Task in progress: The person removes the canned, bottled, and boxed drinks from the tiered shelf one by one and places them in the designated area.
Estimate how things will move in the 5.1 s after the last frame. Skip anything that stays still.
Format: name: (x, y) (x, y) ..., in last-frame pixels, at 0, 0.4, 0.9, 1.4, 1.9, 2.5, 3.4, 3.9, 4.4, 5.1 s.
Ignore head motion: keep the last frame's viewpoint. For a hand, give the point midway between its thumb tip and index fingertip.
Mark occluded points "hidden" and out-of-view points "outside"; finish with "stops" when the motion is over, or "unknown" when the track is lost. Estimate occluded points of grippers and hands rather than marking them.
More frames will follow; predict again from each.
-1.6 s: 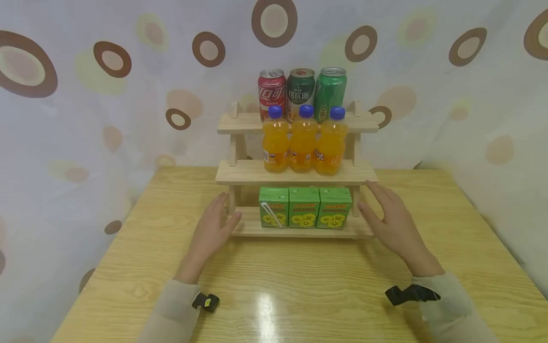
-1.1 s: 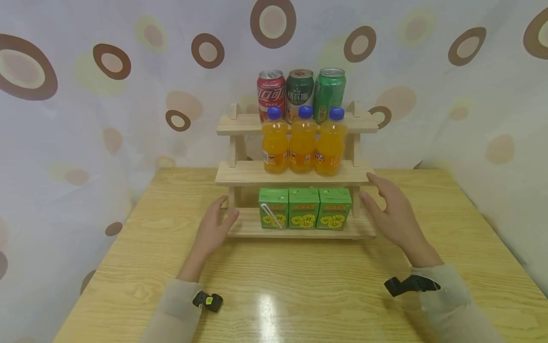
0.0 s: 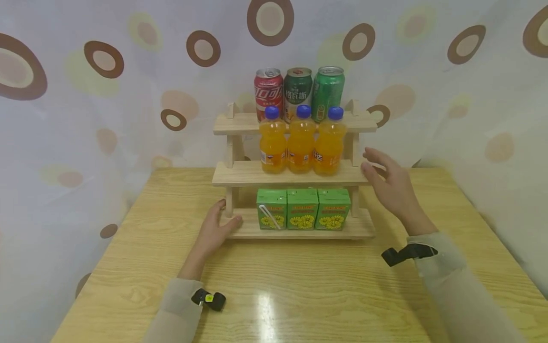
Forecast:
bright green Sprite can: (327, 93) (327, 93) (327, 93) (327, 93) (327, 93) (327, 93) (328, 94) (331, 95) (348, 95) (372, 102)
right hand: (366, 158) (365, 143) (365, 127) (363, 110) (357, 100) (346, 90) (331, 89) (334, 91) (352, 91) (376, 96)

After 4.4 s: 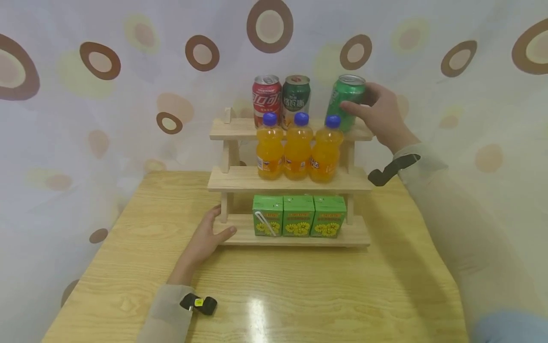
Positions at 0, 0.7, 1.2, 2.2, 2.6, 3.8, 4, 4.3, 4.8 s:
bright green Sprite can: (345, 103) (369, 111) (388, 124) (389, 160) (381, 167) (363, 177) stops
right hand: (349, 99) (373, 105) (392, 118) (395, 154) (385, 162) (370, 171) (370, 172) (373, 173) (379, 172)

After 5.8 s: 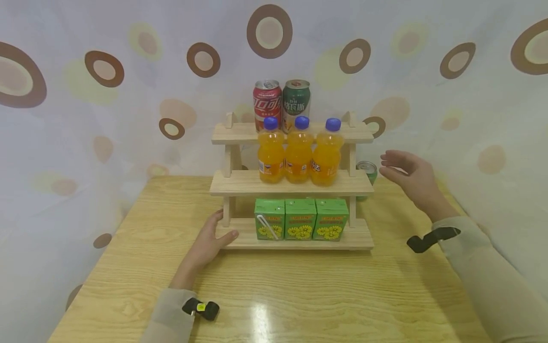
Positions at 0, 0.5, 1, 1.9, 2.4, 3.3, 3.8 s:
right hand: (385, 162) (381, 151) (371, 136) (351, 117) (342, 111) (320, 97) (310, 94)

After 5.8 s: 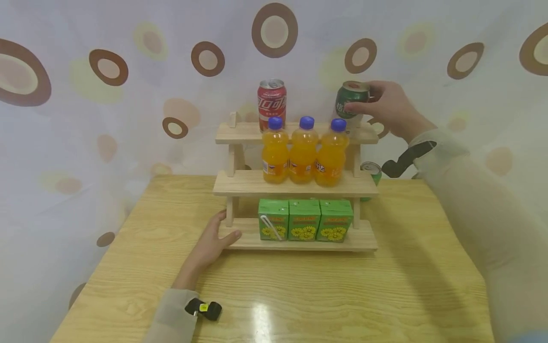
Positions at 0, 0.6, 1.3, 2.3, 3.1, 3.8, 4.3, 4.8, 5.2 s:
dark green and cream can: (349, 108) (369, 113) (396, 129) (410, 161) (407, 178) (401, 183) (397, 183) (391, 185) (390, 186)
right hand: (350, 101) (373, 105) (399, 120) (414, 153) (414, 169) (407, 172) (400, 173) stops

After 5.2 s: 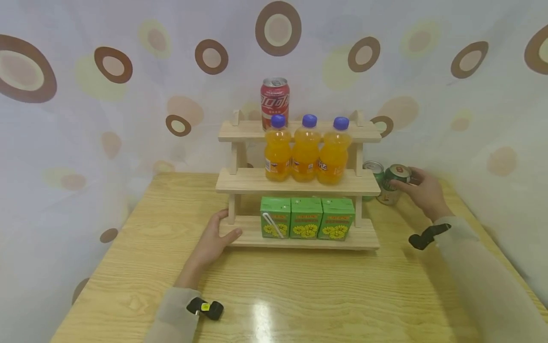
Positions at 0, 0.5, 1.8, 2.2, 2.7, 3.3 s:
right hand: (400, 174) (410, 166) (383, 129) (372, 116) (349, 105) (320, 96)

